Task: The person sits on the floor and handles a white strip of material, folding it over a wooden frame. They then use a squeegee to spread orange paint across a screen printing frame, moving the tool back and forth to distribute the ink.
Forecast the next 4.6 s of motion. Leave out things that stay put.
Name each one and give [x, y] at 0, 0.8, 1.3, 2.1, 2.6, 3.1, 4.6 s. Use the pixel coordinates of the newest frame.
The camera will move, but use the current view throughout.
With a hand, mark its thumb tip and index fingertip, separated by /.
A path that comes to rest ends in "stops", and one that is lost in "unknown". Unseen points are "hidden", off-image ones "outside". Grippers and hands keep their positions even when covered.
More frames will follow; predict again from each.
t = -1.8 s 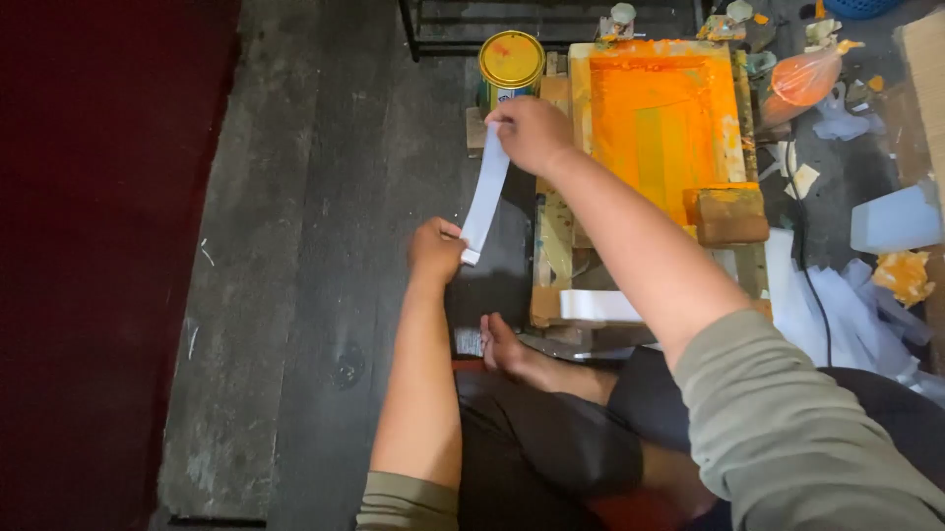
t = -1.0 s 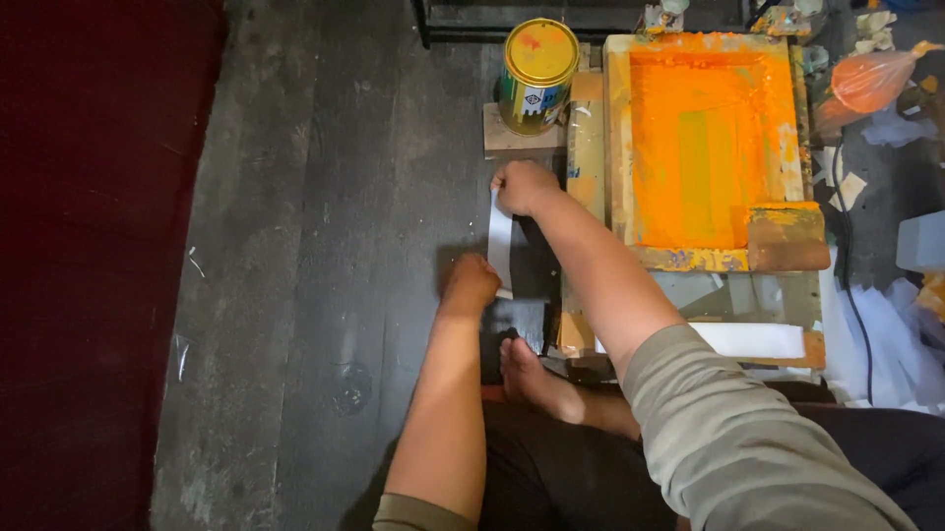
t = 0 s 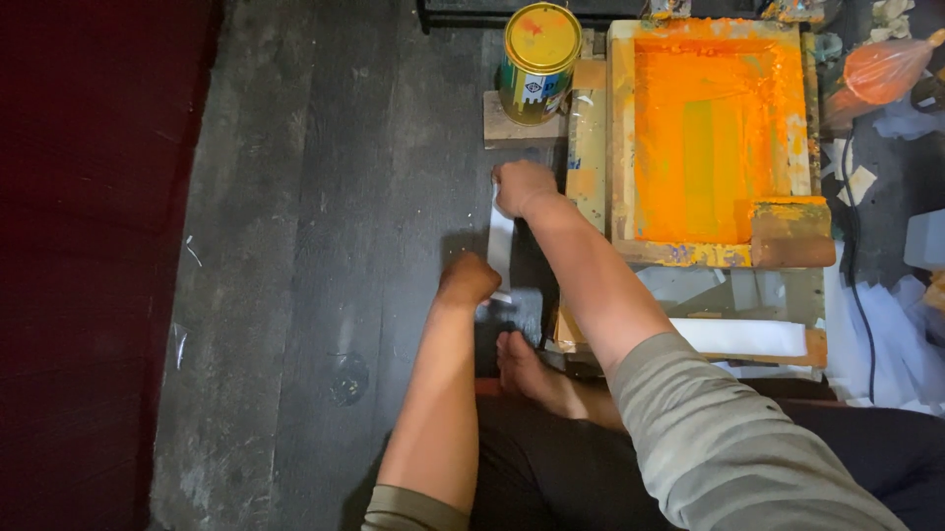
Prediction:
left hand: [491, 283]/[490, 294] [500, 287]/[492, 294] [502, 284]/[496, 289] [496, 254]/[475, 240] [525, 242]/[479, 204] [691, 346]/[678, 272] [671, 359]/[673, 323]
right hand: [501, 193]/[499, 182] [501, 195]/[500, 186] [501, 197]/[498, 186] [487, 193]/[480, 185] [681, 306]/[660, 281] [808, 358]/[799, 314] [775, 364]/[762, 329]

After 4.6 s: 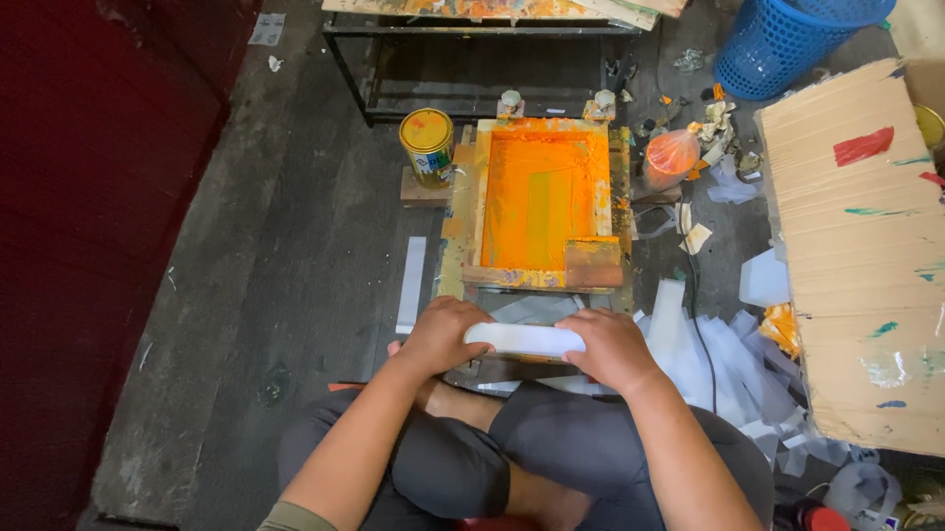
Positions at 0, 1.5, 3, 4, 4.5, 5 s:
white translucent strip: [524, 339] [534, 266] [569, 295] [506, 265] stops
left hand: [490, 349]/[494, 323] [457, 268]/[463, 252] [497, 285]/[502, 277] [433, 256]/[441, 251] [429, 257]/[434, 246] [421, 259]/[438, 242]
right hand: [568, 355]/[561, 329] [620, 269]/[610, 245] [533, 287]/[526, 272] [570, 268]/[562, 255] stops

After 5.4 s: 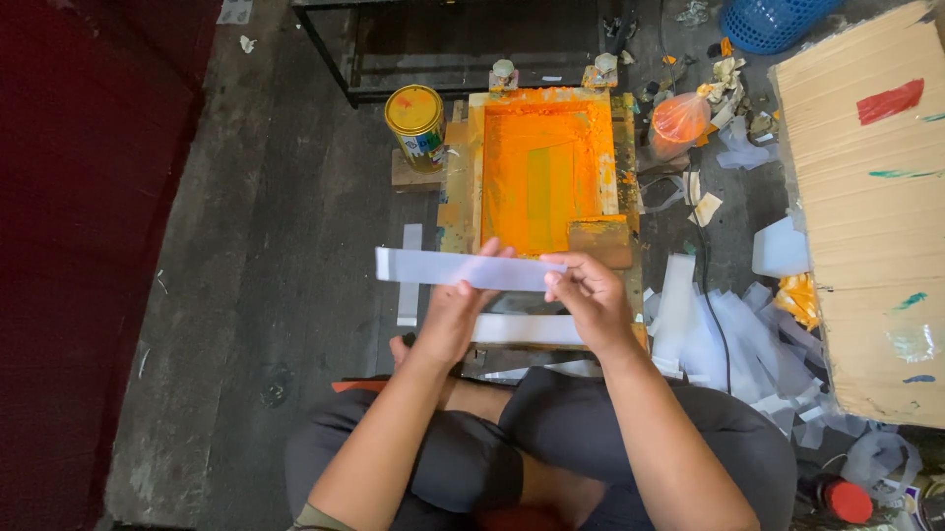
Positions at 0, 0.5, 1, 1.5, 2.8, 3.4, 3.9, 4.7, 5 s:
white translucent strip: [471, 270] [465, 291] [483, 272] [516, 255] [517, 241] [519, 240] [528, 245] [573, 289] [578, 290]
left hand: [463, 278]/[493, 241] [510, 287]/[522, 259] [470, 259]/[444, 275] [439, 245]/[454, 252] [434, 249]/[434, 238] [437, 249]/[437, 238] [444, 257]/[433, 244] [504, 303]/[495, 286] [514, 308]/[507, 290]
right hand: [550, 277]/[545, 257] [520, 293]/[514, 278] [562, 271]/[556, 254] [596, 253]/[593, 238] [601, 247]/[597, 235] [600, 251]/[597, 238] [611, 259]/[623, 222] [528, 291]/[521, 259] [521, 290]/[513, 271]

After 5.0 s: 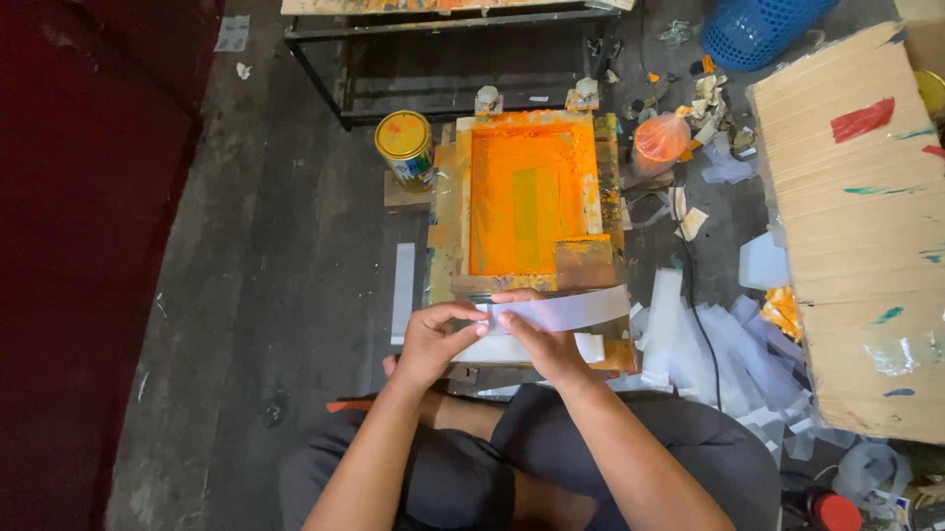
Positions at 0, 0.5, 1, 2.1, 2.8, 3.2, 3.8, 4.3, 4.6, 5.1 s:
white translucent strip: [557, 313] [557, 310] [539, 306] [469, 279] [430, 319] [435, 327] [452, 297] [486, 282] [492, 275] [498, 270]
left hand: [496, 331]/[489, 313] [490, 323]/[478, 295] [462, 301]/[455, 300] [389, 274]/[392, 278] [459, 306]/[459, 259] [480, 314]/[497, 281] [427, 283]/[412, 305] [419, 273]/[429, 288] [429, 278]/[422, 283] [427, 280]/[422, 276]
right hand: [501, 314]/[494, 294] [504, 311]/[497, 295] [509, 308]/[503, 291] [552, 275]/[547, 261] [504, 310]/[498, 295] [489, 321]/[480, 307] [535, 290]/[530, 276] [569, 272]/[565, 261] [565, 271]/[562, 261] [573, 270]/[570, 260]

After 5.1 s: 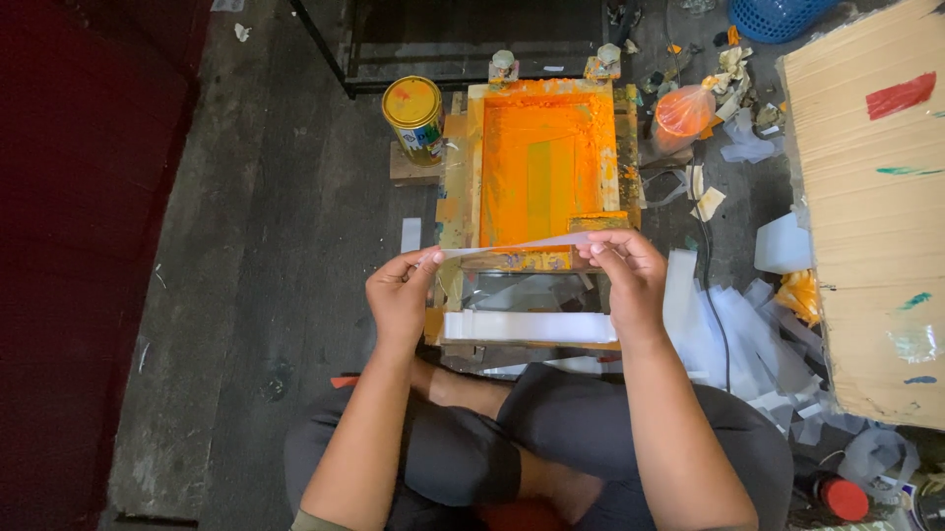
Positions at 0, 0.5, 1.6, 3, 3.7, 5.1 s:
white translucent strip: [514, 245] [522, 243] [594, 298] [477, 256] [432, 305] [495, 254]
left hand: [439, 254]/[434, 250] [440, 262]/[430, 241] [514, 302]/[503, 286] [403, 251]/[383, 236] [508, 292]/[522, 270] [432, 250]/[436, 237]
right hand: [593, 247]/[590, 236] [595, 247]/[601, 240] [516, 296]/[509, 276] [557, 260]/[551, 247] [516, 295]/[514, 283] [566, 268]/[567, 257]

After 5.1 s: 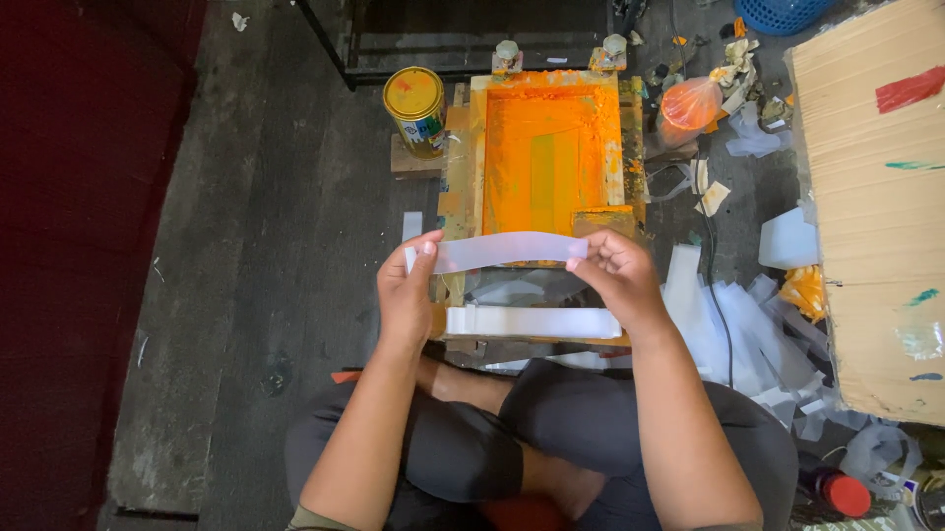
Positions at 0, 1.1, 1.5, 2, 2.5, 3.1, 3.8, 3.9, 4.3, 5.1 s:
white translucent strip: [499, 248] [591, 304] [574, 296] [535, 290] [525, 299] [520, 295] [523, 221] [525, 220] [531, 218] [545, 218]
wooden screen printing frame with orange ink: [549, 164] [549, 164] [549, 164] [549, 164] [548, 164] [551, 132] [561, 113] stops
wooden squeegee: [604, 224] [604, 224] [604, 224] [604, 224] [595, 234] [635, 172] [673, 118] [672, 120] [662, 123] [655, 125]
left hand: [436, 243]/[440, 230] [570, 372]/[566, 364] [565, 363]/[566, 356] [533, 325]/[537, 310] [519, 334]/[530, 313] [505, 314]/[524, 294] [557, 313]/[536, 272] [563, 311]/[538, 271] [569, 310]/[544, 265] [575, 322]/[548, 265]
right hand: [571, 262]/[573, 251] [606, 233]/[613, 228] [593, 227]/[597, 224] [560, 260]/[562, 202] [578, 274]/[564, 216] [591, 213]/[603, 182] [598, 177]/[616, 140] [597, 179]/[616, 142] stops

